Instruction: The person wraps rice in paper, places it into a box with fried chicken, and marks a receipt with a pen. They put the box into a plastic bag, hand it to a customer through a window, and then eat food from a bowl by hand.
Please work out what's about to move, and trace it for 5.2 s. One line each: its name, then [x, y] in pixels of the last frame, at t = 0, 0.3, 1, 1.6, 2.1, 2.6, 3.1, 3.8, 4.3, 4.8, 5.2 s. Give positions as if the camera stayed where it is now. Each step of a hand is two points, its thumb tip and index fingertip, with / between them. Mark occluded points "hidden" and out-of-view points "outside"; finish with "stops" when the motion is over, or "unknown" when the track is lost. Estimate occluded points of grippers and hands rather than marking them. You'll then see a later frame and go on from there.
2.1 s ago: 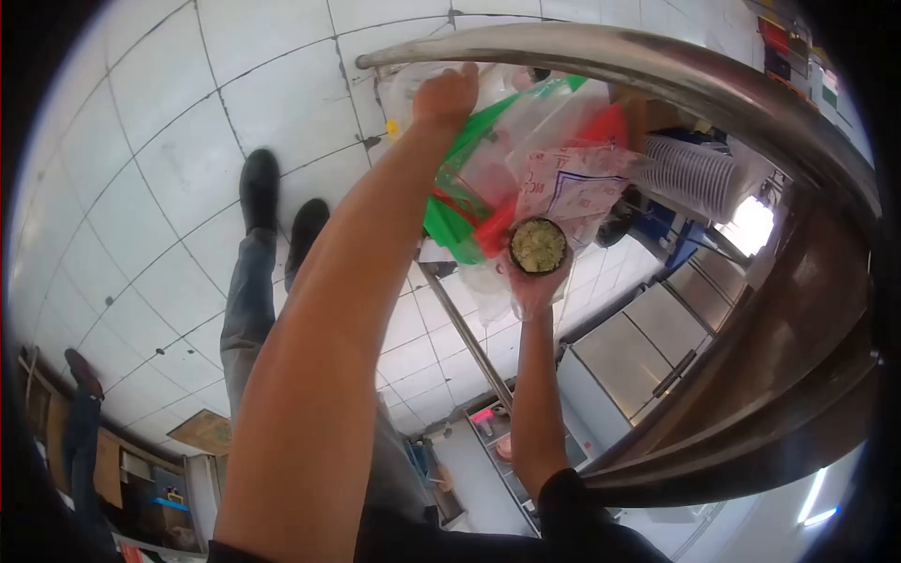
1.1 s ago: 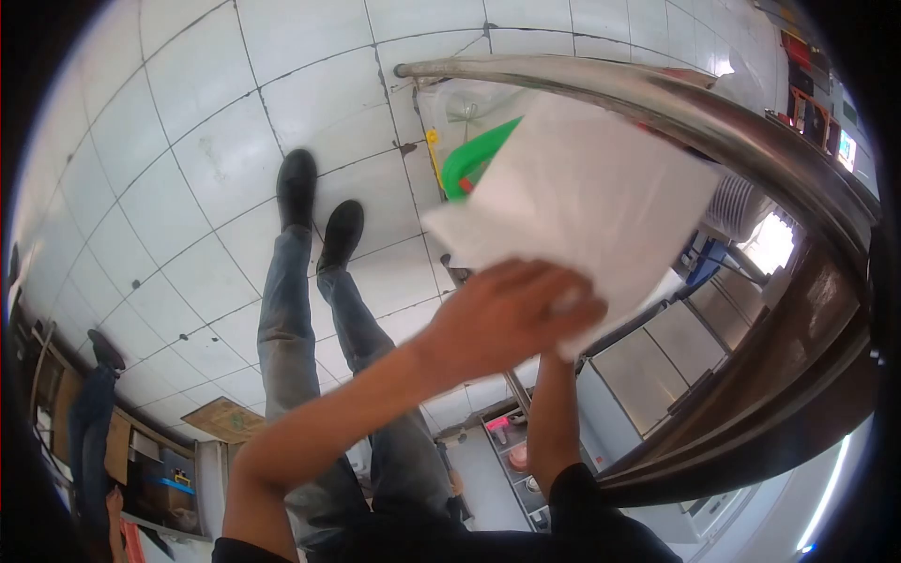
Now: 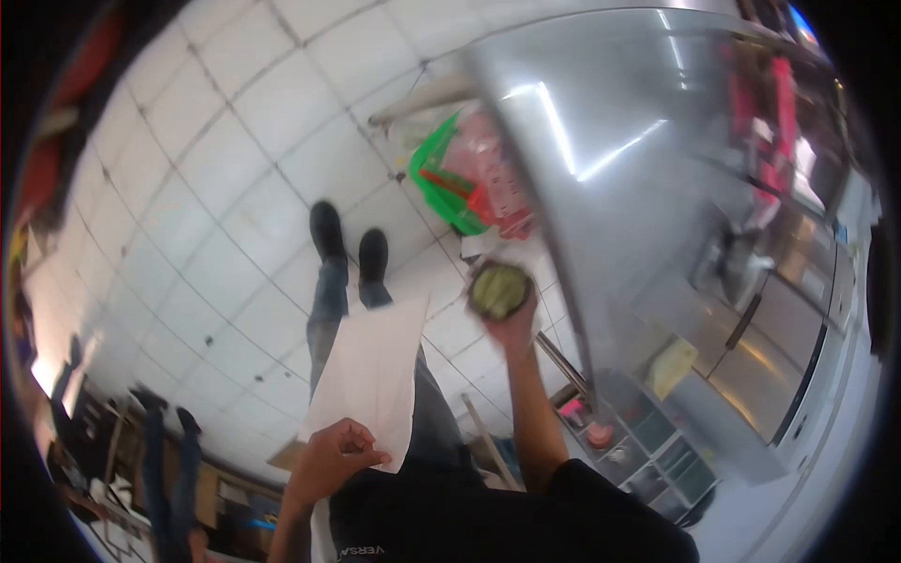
small black bowl: [500, 291] [554, 477] [690, 323] stops
green rice portion: [498, 290] [560, 480] [695, 325] stops
plastic pack of white wrapping papers: [369, 377] outside [818, 368] [834, 336] [848, 277] [861, 263] [863, 266] [872, 278] [859, 266] [862, 285] hidden
left hand: [384, 452]/[370, 444] [369, 550]/[349, 532] [669, 320]/[676, 312] [690, 301]/[716, 255] [673, 281]/[686, 273] [686, 302]/[699, 278] [688, 306]/[707, 267] [694, 294]/[716, 265] [702, 271]/[721, 227] [700, 235]/[706, 230] [737, 233]/[743, 237]
right hand: [526, 271]/[491, 259] [617, 435]/[557, 435] [694, 345]/[692, 342] [667, 307]/[658, 307] [652, 309]/[651, 309] [659, 313]/[652, 307] [649, 330]/[637, 331] [659, 294]/[656, 290] [638, 245]/[619, 260] [666, 337]/[618, 348] [708, 375]/[665, 388]

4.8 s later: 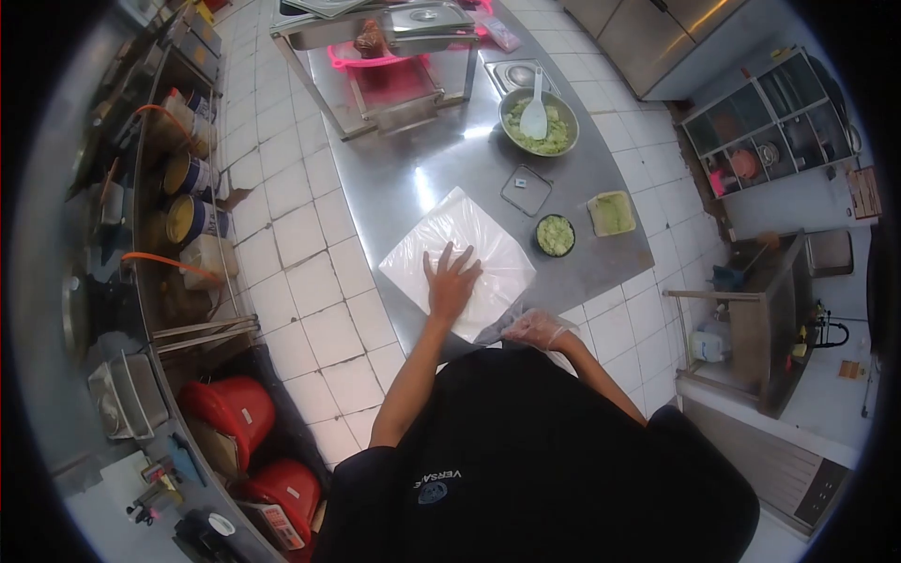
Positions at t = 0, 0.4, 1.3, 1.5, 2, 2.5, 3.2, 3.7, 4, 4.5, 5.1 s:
small black bowl: [553, 236] [553, 236] [553, 236] [553, 236] [553, 236] [553, 236] [553, 236] [553, 236] [556, 233] [595, 220] [436, 276]
green rice portion: [555, 235] [555, 235] [555, 235] [555, 235] [555, 235] [555, 235] [555, 235] [555, 235] [557, 232] [596, 208] [539, 245]
plastic pack of white wrapping papers: [459, 260] [462, 264] [456, 270] [452, 269] [451, 261] [448, 264] [437, 212] [492, 315] stops
white wrapping paper sheet: hidden hidden hidden hidden hidden [504, 320] [544, 306] [465, 288] [472, 292] [464, 267] [449, 279]
left hand: [479, 275]/[479, 263] [473, 266]/[477, 251] [502, 284]/[514, 274] [511, 293]/[515, 284] [513, 300]/[508, 292] [497, 304]/[487, 304] [420, 271]/[405, 278] [432, 225]/[420, 218] [457, 266]/[445, 248] [461, 254]/[428, 234] [448, 309]/[406, 290]
right hand: [506, 334]/[516, 339] [534, 310]/[542, 323] [518, 291]/[527, 290] [518, 291]/[523, 293] [540, 289]/[540, 295] [548, 288]/[548, 291] [528, 287]/[529, 286] [550, 267]/[581, 223] [541, 251]/[569, 210] [624, 223]/[578, 201] [430, 283]/[422, 263]

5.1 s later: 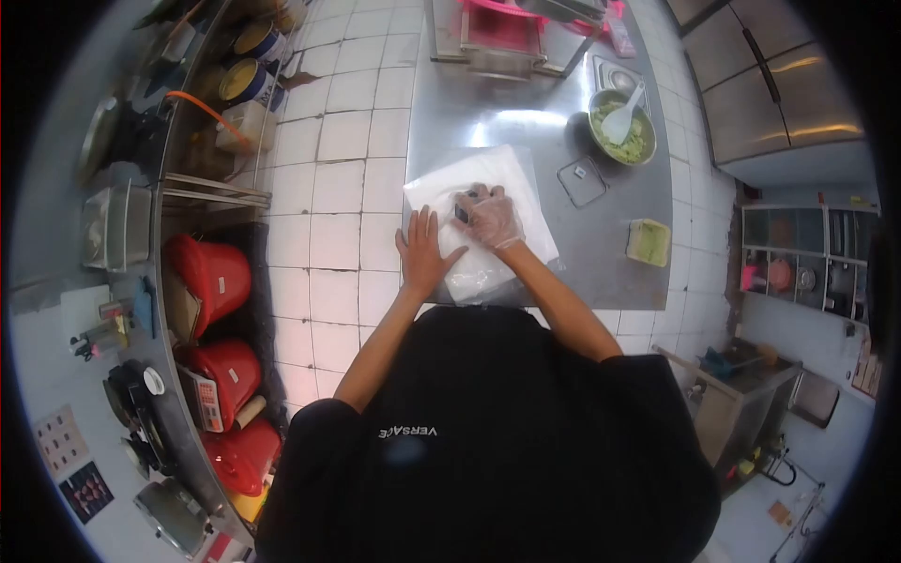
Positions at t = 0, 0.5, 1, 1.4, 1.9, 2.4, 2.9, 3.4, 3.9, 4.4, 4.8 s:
small black bowl: [474, 208] [580, 204] [589, 209] stops
green rice portion: [590, 219] [486, 220] [486, 220] [486, 220] [486, 220] [486, 220] [486, 220] [486, 220] [486, 220] hidden hidden
white wrapping paper sheet: [476, 225] [476, 225] [478, 218] [480, 212] [474, 222] [479, 212] [484, 202] [493, 201] [492, 195] [500, 211] [504, 219]
left hand: [463, 253]/[432, 217] [459, 282]/[458, 256] [451, 259]/[452, 253] [457, 243]/[451, 241] [433, 266]/[432, 262] [453, 236]/[456, 222] [475, 235]/[486, 226] [481, 230]/[488, 222] [484, 226]/[489, 219] [485, 217]/[501, 194] [480, 220]/[483, 219]
right hand: [457, 221]/[459, 199] [563, 205]/[581, 187] [502, 266]/[505, 235] [483, 262]/[491, 236] [531, 261]/[530, 254] [528, 238]/[527, 242] [532, 192]/[538, 179] [687, 250]/[672, 230] [530, 178]/[534, 168] [535, 223]/[523, 217] [527, 253]/[527, 247]

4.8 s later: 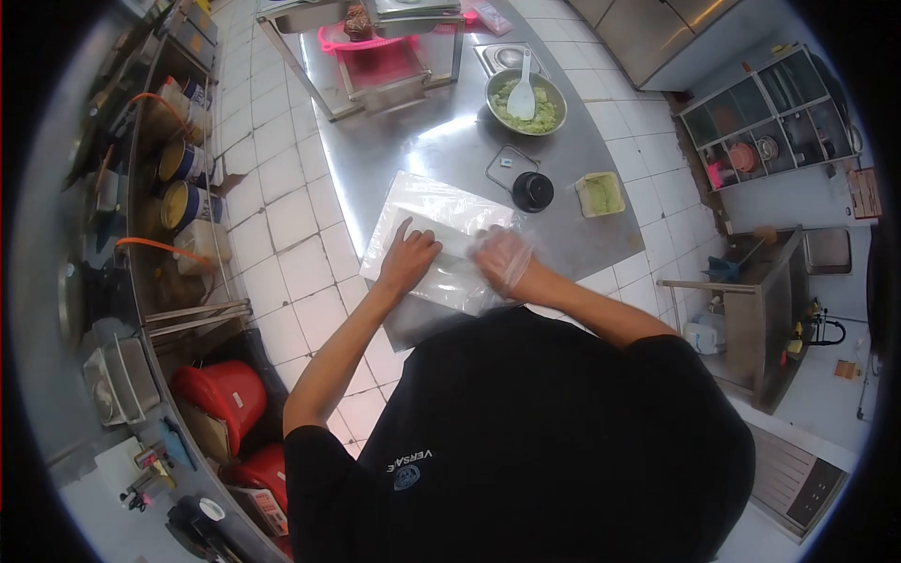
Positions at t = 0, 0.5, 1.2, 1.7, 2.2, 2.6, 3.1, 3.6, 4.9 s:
white wrapping paper sheet: [448, 242] [440, 246] [439, 229] [440, 232] [521, 218] [689, 255] [672, 180] [679, 84] outside
left hand: [430, 251]/[433, 249] [415, 262]/[417, 251] [423, 226]/[416, 202] [423, 238]/[417, 219] [514, 209]/[508, 200] [690, 229]/[687, 244] [667, 158]/[671, 171] [678, 69]/[667, 79] outside
right hand: [483, 262]/[481, 257] [467, 262]/[465, 257] [468, 222]/[466, 216] [465, 243]/[460, 215] [545, 236]/[545, 213] [707, 244]/[701, 244] [701, 174]/[692, 171] [686, 81]/[680, 87] outside

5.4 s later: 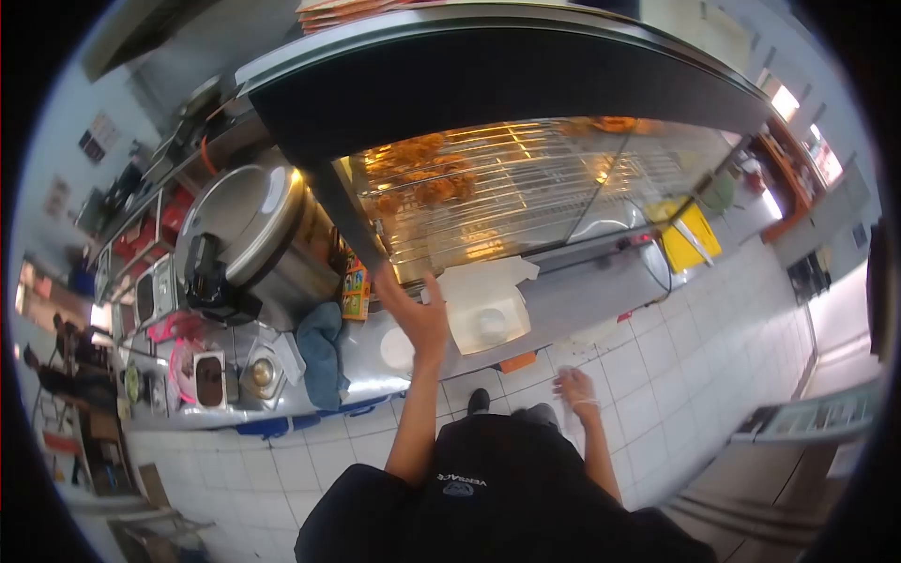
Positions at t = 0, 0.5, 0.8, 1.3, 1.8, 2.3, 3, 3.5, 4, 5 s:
white wrapping paper sheet: [489, 324] [489, 324] [489, 324] [489, 324] [495, 328] [490, 328] [484, 327] [495, 320] [520, 327] [707, 317]
paper takeaway box: [486, 310] [486, 310] [486, 310] [486, 310] [481, 307] [481, 299] [490, 316] [501, 313] [526, 318] [717, 310]
fried chicken piece: hidden hidden hidden hidden [506, 301] [507, 312] [508, 322] [521, 321] [545, 327] [723, 325]
printed paper receipt: [289, 355] [289, 355] [289, 355] [289, 355] [289, 355] [289, 355] [289, 355] [289, 357] [315, 364] [703, 228]
sliding glass door of food warmer: [479, 197] [485, 194] [488, 195] [572, 188] stops
left hand: [430, 275]/[395, 262] [414, 235]/[382, 247] [440, 236]/[420, 238] [460, 355]/[455, 356] [497, 339]/[492, 313] [494, 342]/[479, 310] [489, 358]/[472, 339] [282, 377]/[277, 396] [321, 376]/[319, 371] [724, 248]/[716, 218]
right hand: [561, 374]/[558, 374] [548, 310]/[544, 312] [514, 332]/[514, 333] [424, 215]/[429, 212] [513, 293]/[511, 285] [507, 317]/[507, 306] [521, 306]/[516, 296] [533, 304]/[534, 294] [563, 307]/[560, 296] [736, 317]/[731, 318]

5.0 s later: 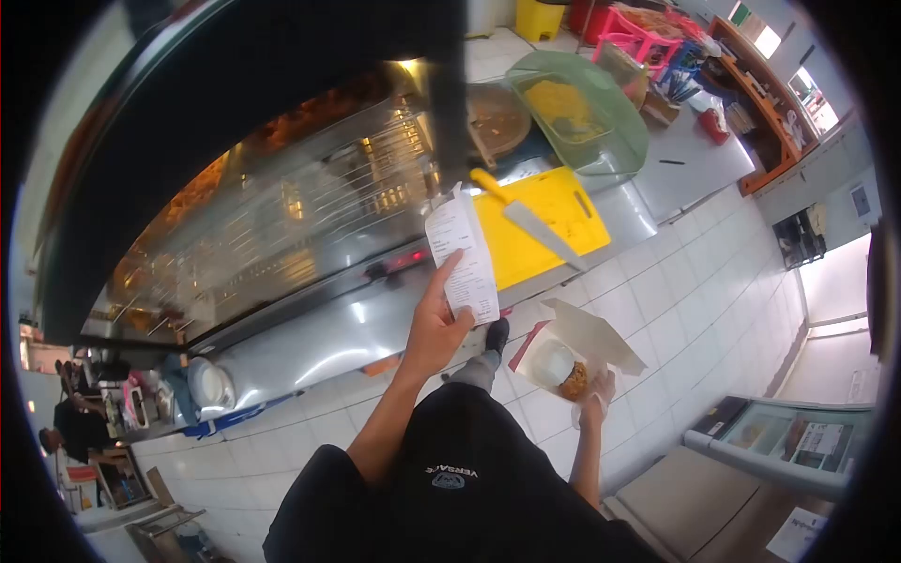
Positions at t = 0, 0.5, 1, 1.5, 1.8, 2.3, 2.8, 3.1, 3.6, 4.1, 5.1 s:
white wrapping paper sheet: [553, 363] [639, 245] [631, 208] [636, 193] [645, 185] [651, 184] [679, 163] [688, 160] [692, 155] [693, 145] [693, 145]
paper takeaway box: [570, 355] [655, 233] [635, 191] [643, 181] [654, 171] [659, 175] [690, 150] [698, 145] [701, 140] [703, 132] [703, 132]
fried chicken piece: [573, 381] [658, 262] [644, 205] [649, 196] [659, 189] [663, 187] [685, 169] [689, 164] [691, 161] [693, 154] [693, 154]
printed paper receipt: [463, 259] [568, 124] [616, 119] [624, 108] [620, 98] [647, 81] [687, 83] [698, 85] stops
left hand: [471, 312]/[458, 252] [594, 168]/[567, 111] [656, 147]/[619, 108] [667, 132]/[642, 100] [657, 117]/[631, 87] [682, 103]/[656, 71] [714, 100]/[691, 73] [722, 101]/[699, 73] stops
right hand: [601, 373]/[597, 370] [677, 254]/[673, 257] [650, 198]/[648, 195] [648, 184]/[641, 178] [663, 173]/[659, 174] [663, 177]/[658, 174] [681, 156]/[677, 160] [682, 149]/[678, 154] [683, 146]/[678, 148] [686, 142]/[682, 146] [683, 77]/[677, 78]

